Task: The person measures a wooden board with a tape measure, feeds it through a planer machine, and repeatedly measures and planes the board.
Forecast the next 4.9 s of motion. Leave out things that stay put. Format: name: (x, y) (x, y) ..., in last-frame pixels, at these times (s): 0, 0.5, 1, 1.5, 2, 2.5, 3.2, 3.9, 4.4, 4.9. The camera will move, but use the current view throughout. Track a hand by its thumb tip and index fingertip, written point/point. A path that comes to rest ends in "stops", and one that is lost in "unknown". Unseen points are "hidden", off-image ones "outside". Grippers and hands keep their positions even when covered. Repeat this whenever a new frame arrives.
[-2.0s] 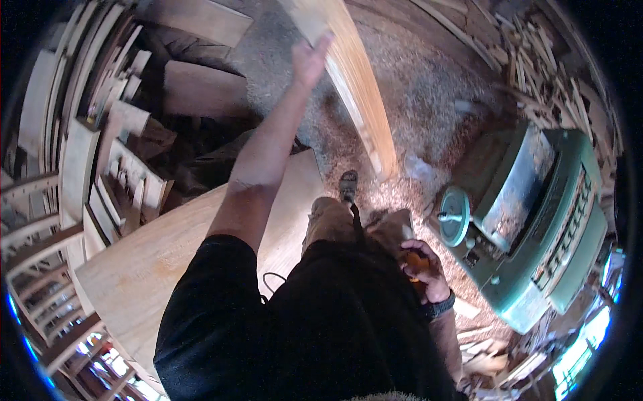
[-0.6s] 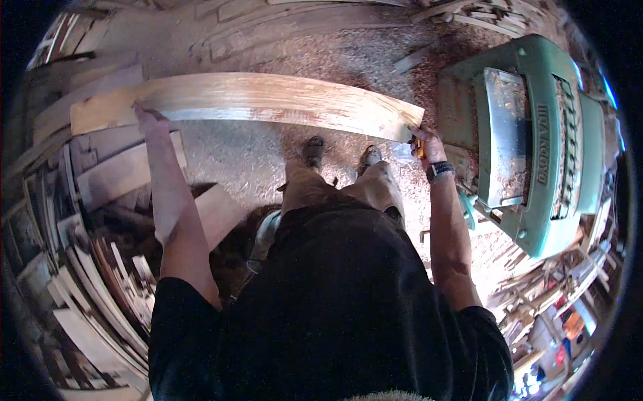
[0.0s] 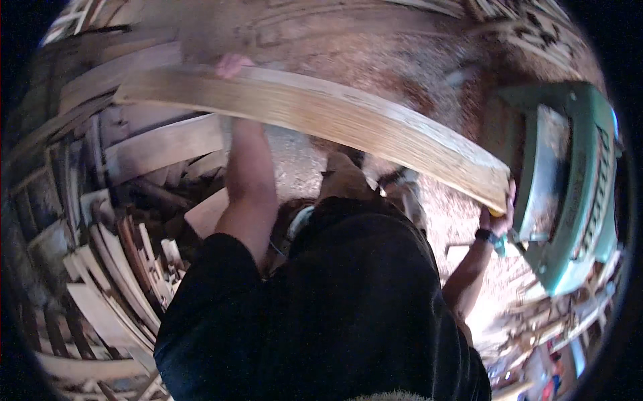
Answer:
long light wooden board: (332, 115) (311, 109) (337, 116) (367, 98) (389, 105) (371, 102) (367, 106) (343, 79) (330, 67) (342, 51)
orange-yellow tape measure: (496, 212) (497, 211) (488, 228) (481, 224) (478, 232) (468, 221) (458, 229) (457, 232) (455, 234) (448, 234)
left hand: (208, 71)/(217, 51) (213, 67)/(219, 40) (273, 32)/(263, 20) (248, 8)/outside (259, 1)/outside (249, 19)/(264, 18) (247, 23)/(265, 19) (252, 24)/(269, 21) (262, 24)/(270, 30) (296, 12)/(303, 16)
right hand: (511, 197)/(510, 175) (510, 197)/(504, 182) (498, 213)/(496, 199) (480, 204)/(481, 191) (481, 211)/(483, 199) (489, 195)/(467, 203) (461, 207)/(456, 215) (461, 206)/(452, 216) (454, 209)/(450, 216) (449, 209)/(446, 220)

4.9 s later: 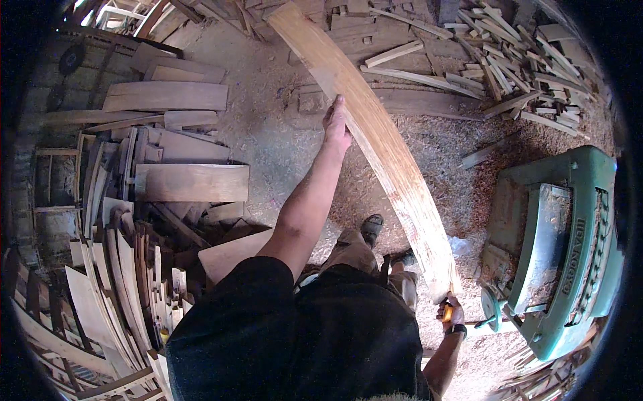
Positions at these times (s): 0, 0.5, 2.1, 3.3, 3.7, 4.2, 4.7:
long light wooden board: (374, 135) (389, 132) (386, 124) (407, 120) (386, 123) (387, 149) (391, 189)
orange-yellow tape measure: (446, 313) (440, 323) hidden hidden hidden (419, 346) (428, 348)
left hand: (340, 93)/(345, 96) (351, 97)/(372, 96) (413, 136)/(417, 154) (415, 137)/(425, 154) (417, 149)/(418, 172) (415, 130)/(416, 143) (396, 124)/(400, 126)
right hand: (451, 290)/(446, 299) (448, 306)/(447, 305) (441, 328)/(451, 323) (420, 333)/(423, 327) (429, 320)/(435, 314) (431, 332)/(440, 326) (439, 342)/(449, 336)

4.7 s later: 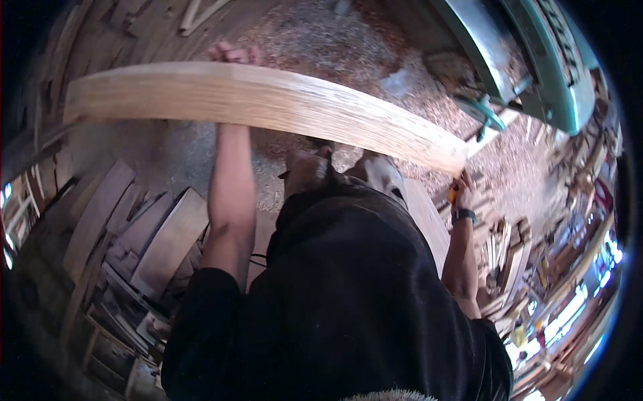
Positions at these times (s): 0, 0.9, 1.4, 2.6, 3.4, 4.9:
long light wooden board: (271, 98) (285, 100) (280, 107) (267, 24) (374, 57) outside
orange-yellow tape measure: (454, 189) (453, 187) (455, 196) (394, 101) hidden (325, 78)
left hand: (209, 54)/(210, 53) (193, 49)/(191, 55) (200, 58)/(196, 63) (236, 43)/(266, 28) outside (261, 55)/(264, 56)
right hand: (459, 177)/(463, 164) (453, 162)/(450, 161) (453, 171)/(451, 166) (346, 86)/(347, 101) (378, 58)/(356, 75) (298, 51)/(294, 47)

